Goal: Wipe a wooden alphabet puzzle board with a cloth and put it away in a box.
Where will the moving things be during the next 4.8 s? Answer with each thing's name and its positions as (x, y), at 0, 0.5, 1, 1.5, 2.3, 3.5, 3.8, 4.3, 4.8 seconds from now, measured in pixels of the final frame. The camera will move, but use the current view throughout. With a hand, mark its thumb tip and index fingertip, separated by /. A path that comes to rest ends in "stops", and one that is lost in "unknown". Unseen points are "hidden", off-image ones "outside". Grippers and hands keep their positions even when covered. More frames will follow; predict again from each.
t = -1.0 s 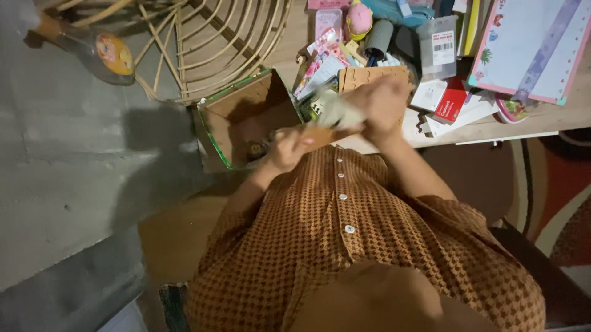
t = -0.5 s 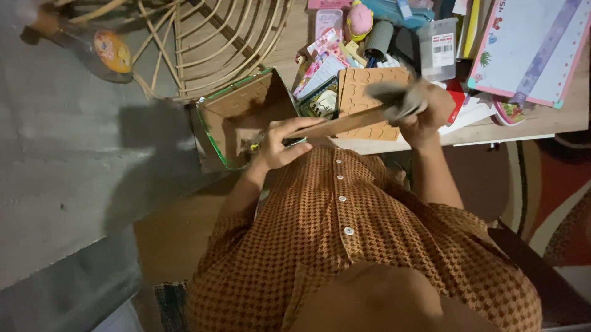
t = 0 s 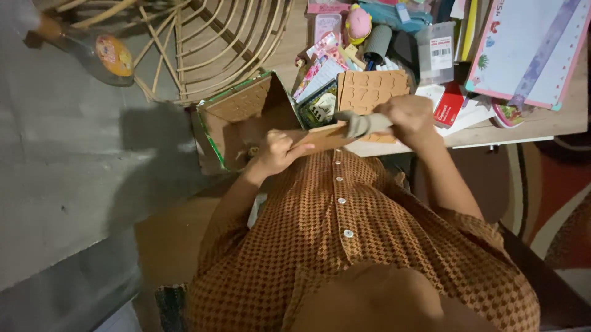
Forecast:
wooden puzzle board: (334, 134) (332, 114) (324, 131) (332, 129) (335, 96) (319, 73) (321, 89) (334, 99) (339, 109)
grey-green cloth: (367, 124) (401, 87) (350, 125) (359, 119) (358, 65) (351, 131) (314, 163) (378, 67) (339, 107)
left hand: (310, 147)/(290, 151) (285, 132)/(285, 130) (314, 131)/(305, 109) (299, 138)/(294, 135) (292, 119)/(299, 110) (293, 126)/(265, 89) (282, 113)/(288, 87) (297, 125)/(304, 109) (300, 134)/(306, 123)
right hand: (368, 127)/(382, 114) (381, 99)/(391, 87) (366, 109)/(372, 102) (365, 129)/(380, 104) (350, 92)/(377, 51) (359, 118)/(361, 111) (329, 146)/(318, 140) (368, 84)/(389, 59) (339, 104)/(360, 78)

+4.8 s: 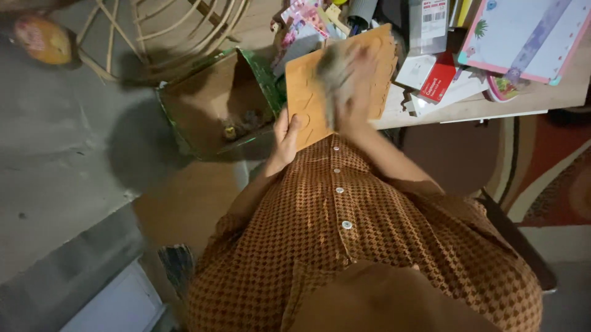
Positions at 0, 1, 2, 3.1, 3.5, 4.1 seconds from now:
wooden puzzle board: (338, 88) (288, 82) (258, 91) (245, 80) (246, 79) (252, 82)
grey-green cloth: (336, 74) (336, 73) (397, 83) stops
green-edged cardboard box: (220, 103) (220, 103) (220, 103) (220, 103) (226, 89) (241, 97)
left hand: (294, 117)/(301, 104) (270, 118)/(269, 113) (208, 114)/(203, 120) (215, 96)/(210, 97) (221, 96)/(214, 90) (243, 105)/(237, 98)
right hand: (339, 85)/(365, 55) (330, 91)/(337, 60) (300, 73)/(309, 56) (276, 57)/(272, 53) (272, 56)/(273, 54) (323, 70)/(320, 57)

